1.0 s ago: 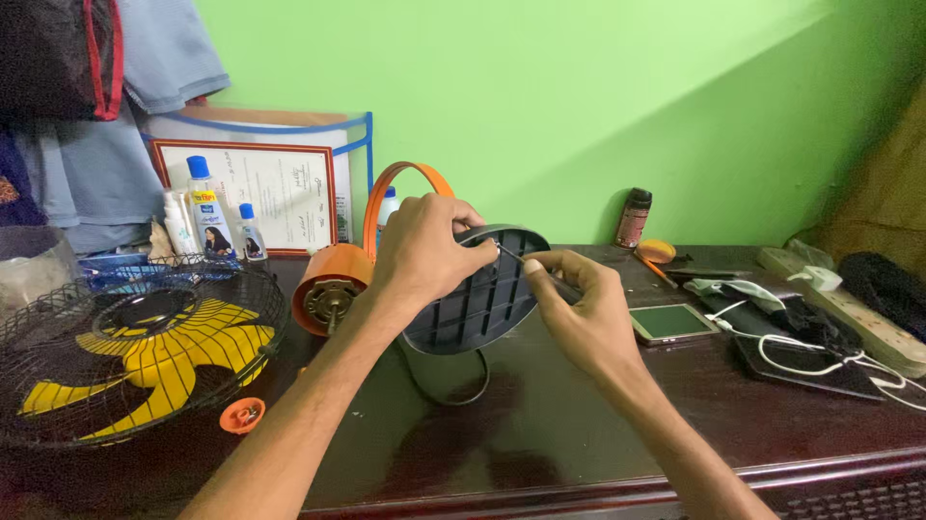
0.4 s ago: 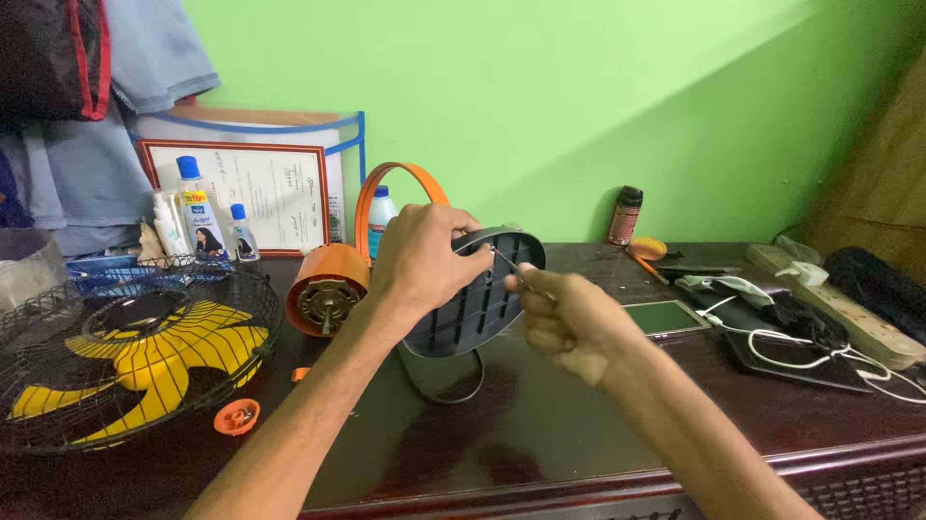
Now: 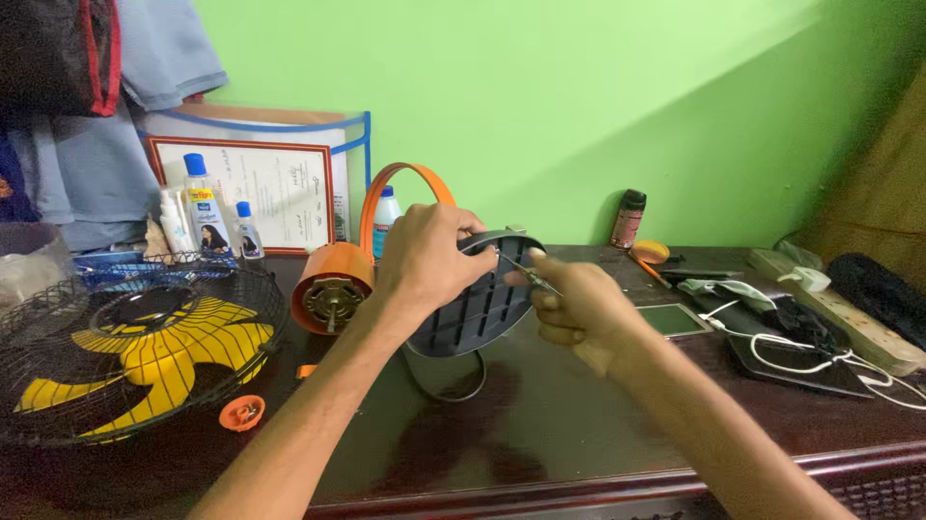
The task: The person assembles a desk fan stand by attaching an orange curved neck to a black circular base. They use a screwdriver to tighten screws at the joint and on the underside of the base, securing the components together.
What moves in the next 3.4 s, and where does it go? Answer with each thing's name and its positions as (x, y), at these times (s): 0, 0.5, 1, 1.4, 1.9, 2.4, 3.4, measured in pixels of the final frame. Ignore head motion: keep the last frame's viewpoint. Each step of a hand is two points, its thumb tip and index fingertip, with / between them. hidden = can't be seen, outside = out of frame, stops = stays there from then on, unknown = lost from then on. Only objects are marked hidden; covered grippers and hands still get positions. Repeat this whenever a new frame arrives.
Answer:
small metal screwdriver: (528, 273) (514, 265) (512, 256) (532, 276) (522, 269) (507, 259) (508, 266)
right hand: (536, 260)/(512, 288) (524, 279)/(523, 267) (522, 274)/(517, 273) (515, 272)/(505, 277) (503, 266)/(506, 259) (523, 281)/(518, 261) (517, 272)/(516, 264)

